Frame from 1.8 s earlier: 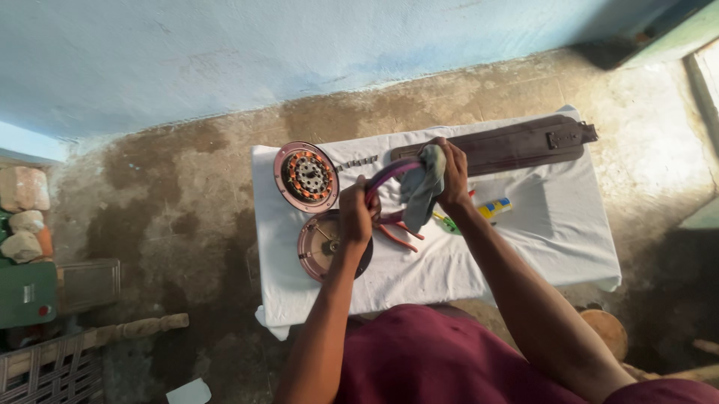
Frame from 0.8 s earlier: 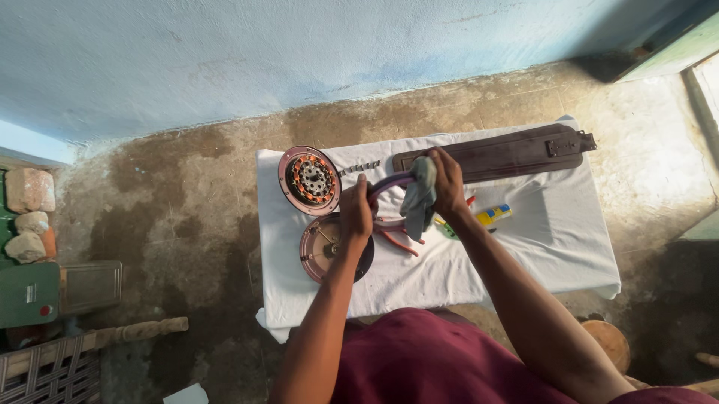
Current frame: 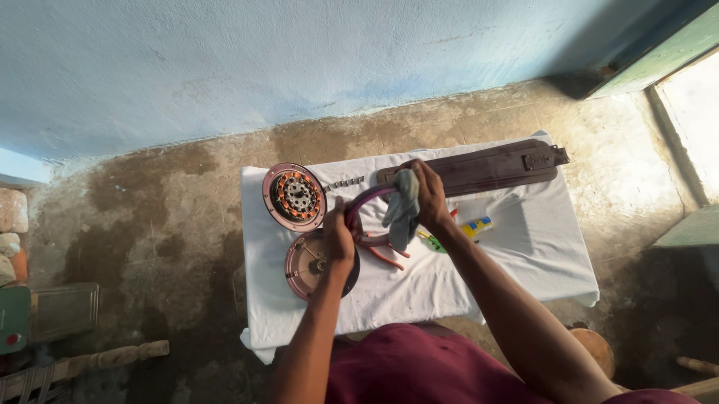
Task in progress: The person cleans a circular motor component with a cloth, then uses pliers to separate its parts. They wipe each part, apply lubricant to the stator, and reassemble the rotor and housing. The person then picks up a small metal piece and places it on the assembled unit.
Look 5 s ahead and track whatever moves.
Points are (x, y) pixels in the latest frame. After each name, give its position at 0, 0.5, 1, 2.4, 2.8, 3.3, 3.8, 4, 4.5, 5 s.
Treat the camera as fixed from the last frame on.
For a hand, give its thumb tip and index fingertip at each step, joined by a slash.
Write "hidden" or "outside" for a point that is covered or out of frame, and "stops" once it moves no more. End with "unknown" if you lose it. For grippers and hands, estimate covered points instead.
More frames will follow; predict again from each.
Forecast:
purple metal ring: (379, 215) (381, 218) (376, 220) (371, 222) (376, 212) (375, 223) (371, 220) (366, 223) (374, 223) (374, 217)
grey-blue cloth: (402, 206) (405, 211) (385, 231) (384, 230) (403, 208) (394, 215) (381, 230) (385, 213) (386, 232) (398, 210)
left hand: (337, 198)/(353, 223) (335, 196)/(357, 222) (361, 200)/(371, 222) (358, 197)/(362, 210) (326, 198)/(346, 223) (326, 200)/(351, 220) (351, 192)/(359, 207) (318, 195)/(344, 221) (359, 197)/(369, 216) (321, 206)/(340, 234)
right hand: (412, 164)/(398, 174) (409, 169)/(395, 177) (379, 196)/(374, 192) (369, 201)/(365, 188) (415, 164)/(397, 167) (397, 176)/(385, 171) (365, 201)/(364, 188) (394, 172)/(380, 170) (371, 203)/(368, 189) (413, 167)/(404, 171)

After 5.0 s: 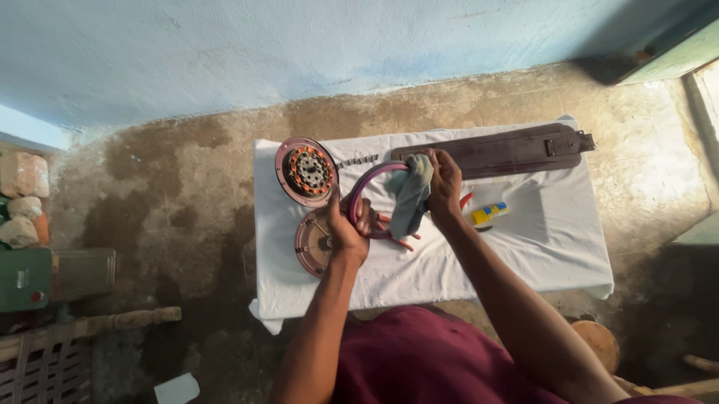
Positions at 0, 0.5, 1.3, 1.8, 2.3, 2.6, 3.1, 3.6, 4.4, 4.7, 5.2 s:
purple metal ring: (388, 200) (372, 195) (374, 184) (367, 191) (368, 192) (369, 191) (374, 213) (381, 207) (381, 194) (390, 198) (390, 188)
grey-blue cloth: (412, 194) (399, 190) (384, 221) (431, 184) (399, 184) (398, 210) (408, 255) (435, 196) (417, 169) (415, 173) (398, 212)
left hand: (334, 185)/(352, 215) (334, 187)/(346, 207) (341, 185)/(351, 207) (337, 185)/(346, 207) (333, 184)/(346, 197) (331, 197)/(348, 213) (337, 178)/(346, 197) (346, 189)/(352, 214) (370, 208)/(371, 217) (380, 216)/(374, 218) (362, 213)/(368, 226)
right hand: (431, 150)/(421, 153) (396, 204)/(386, 187) (391, 243)/(380, 212) (410, 209)/(394, 195) (406, 205)/(390, 190) (389, 235)/(383, 218) (395, 218)/(392, 207) (438, 161)/(436, 156) (415, 189)/(405, 164) (427, 189)/(412, 162) (413, 198)/(409, 176)

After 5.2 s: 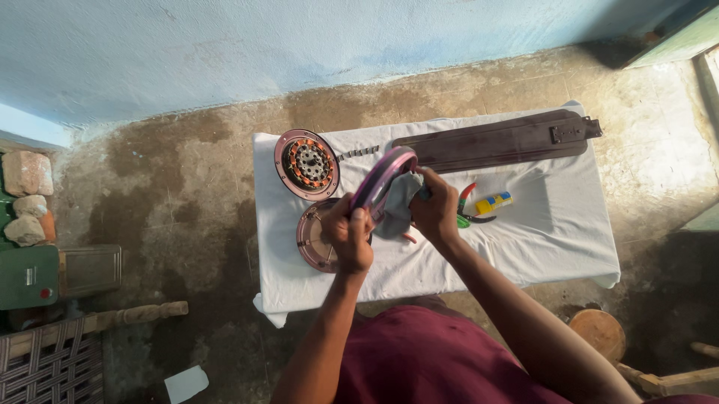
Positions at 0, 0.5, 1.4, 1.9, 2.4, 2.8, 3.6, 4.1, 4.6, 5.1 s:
purple metal ring: (383, 183) (374, 175) (370, 227) (376, 169) (357, 166) (367, 164) stops
grey-blue cloth: (398, 205) (400, 246) (499, 221) (499, 221) (499, 221) (497, 221) (431, 201) (378, 165) (418, 164) (396, 231)
dark round motor housing cover: (333, 236) (333, 236) (333, 236) (337, 231) (337, 236) (333, 239) (347, 223) (386, 211) (382, 208) (354, 213)
left hand: (359, 207)/(366, 220) (340, 197)/(351, 210) (341, 219)/(347, 235) (338, 200)/(322, 195) (320, 248)/(310, 252) (309, 253)/(305, 254) (315, 235)/(328, 220) (351, 213)/(360, 203) (351, 217)/(349, 187) (303, 216)/(317, 205)
right hand: (412, 191)/(408, 168) (399, 228)/(400, 235) (409, 216)/(409, 212) (411, 195)/(411, 196) (396, 195)/(400, 199) (465, 223)/(482, 197) (443, 189)/(446, 180) (365, 207)/(353, 190) (455, 170)/(453, 150) (386, 242)/(385, 229)

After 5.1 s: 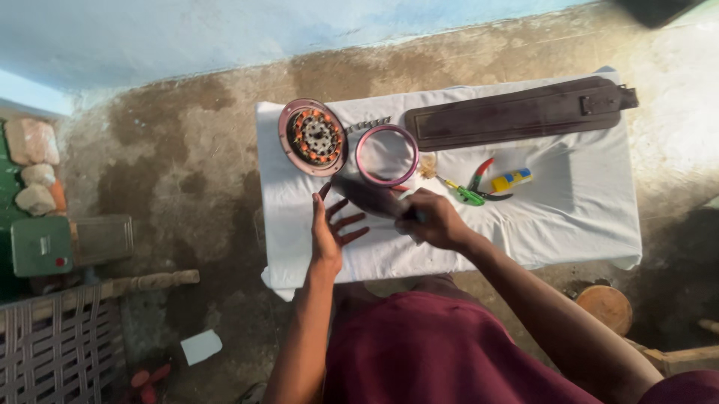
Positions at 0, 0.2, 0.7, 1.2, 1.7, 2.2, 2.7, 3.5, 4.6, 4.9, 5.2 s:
grey-blue cloth: (411, 215) (416, 236) (407, 250) (472, 197) (441, 208) (430, 166) (416, 170) (427, 173) (410, 193) (422, 182) (391, 194)
dark round motor housing cover: (368, 196) (379, 201) (376, 219) (431, 153) (390, 185) (402, 181) (396, 179) (397, 183) (394, 163) stops
left hand: (314, 197)/(329, 185) (310, 212)/(314, 209) (312, 227)/(317, 228) (328, 184)/(347, 188) (344, 166)/(360, 157) (361, 160)/(388, 152) (352, 158)/(375, 151) (359, 163)/(370, 157) (353, 157)/(364, 156) stops
right hand: (401, 226)/(400, 212) (411, 207)/(403, 203) (398, 213)/(393, 205) (449, 179)/(453, 172) (435, 217)/(432, 186) (412, 190)/(394, 165) (392, 201)/(379, 175) (438, 174)/(435, 152) (408, 208)/(402, 166) (421, 164)/(428, 134) (406, 207)/(382, 200)

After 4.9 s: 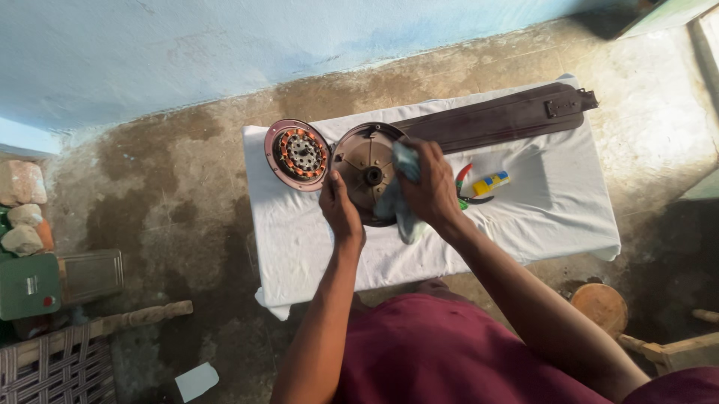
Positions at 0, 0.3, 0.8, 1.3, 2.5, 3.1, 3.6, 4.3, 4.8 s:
purple metal ring: (364, 153) (364, 153) (364, 153) (364, 153) (364, 153) (364, 153) (364, 153) (344, 158) (339, 169)
grey-blue cloth: (402, 189) (374, 203) (375, 163) (361, 168) (381, 213) (402, 209) (478, 200) stops
dark round motor housing cover: (374, 175) (378, 179) (377, 183) (384, 187) (361, 188) (348, 188) (340, 226) (342, 230) (344, 232)
left hand: (332, 173)/(343, 165) (334, 174)/(346, 166) (327, 175)/(338, 164) (329, 177)/(355, 171) (322, 177)/(336, 185) (304, 183)/(318, 189) (295, 218)/(311, 222) (303, 227)/(309, 220) (303, 231)/(299, 226)
right hand: (400, 172)/(404, 144) (390, 215)/(366, 210) (379, 183)/(362, 159) (357, 195)/(349, 166) (382, 232)/(357, 219) (410, 223)/(402, 207) (478, 219)/(486, 185) (392, 169)/(404, 175) (404, 169)/(409, 168)

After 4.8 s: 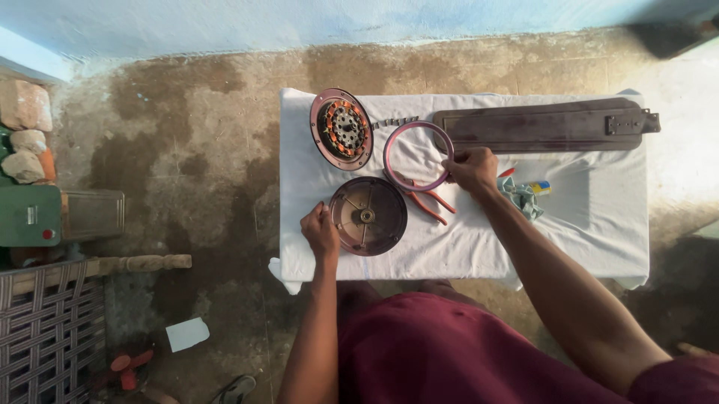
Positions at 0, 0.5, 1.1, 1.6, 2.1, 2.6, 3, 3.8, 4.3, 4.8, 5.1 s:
purple metal ring: (418, 156) (390, 242) (374, 240) (372, 234) (370, 232) (365, 234) (374, 238) (394, 212) (398, 205) (391, 210) (385, 215)
grey-blue cloth: (521, 198) (521, 198) (521, 198) (521, 198) (521, 198) (521, 198) (521, 198) (521, 198) (512, 195) (585, 209) (590, 204)
left hand: (326, 208)/(321, 203) (334, 226)/(331, 215) (350, 231)/(335, 215) (348, 229)/(335, 215) (355, 236)/(339, 221) (338, 231)/(340, 224) (341, 229)/(343, 227) (353, 230)/(340, 226) (352, 229)/(340, 224) (347, 232)/(334, 224) (341, 238)/(329, 230)
right hand: (445, 162)/(450, 161) (408, 210)/(410, 205) (405, 210)/(411, 207) (400, 211)/(409, 208) (404, 208)/(414, 196) (397, 199)/(400, 197) (411, 199)/(415, 195) (430, 217)/(440, 201) (513, 220)/(519, 195) (576, 216)/(586, 210) (536, 211)/(555, 191)

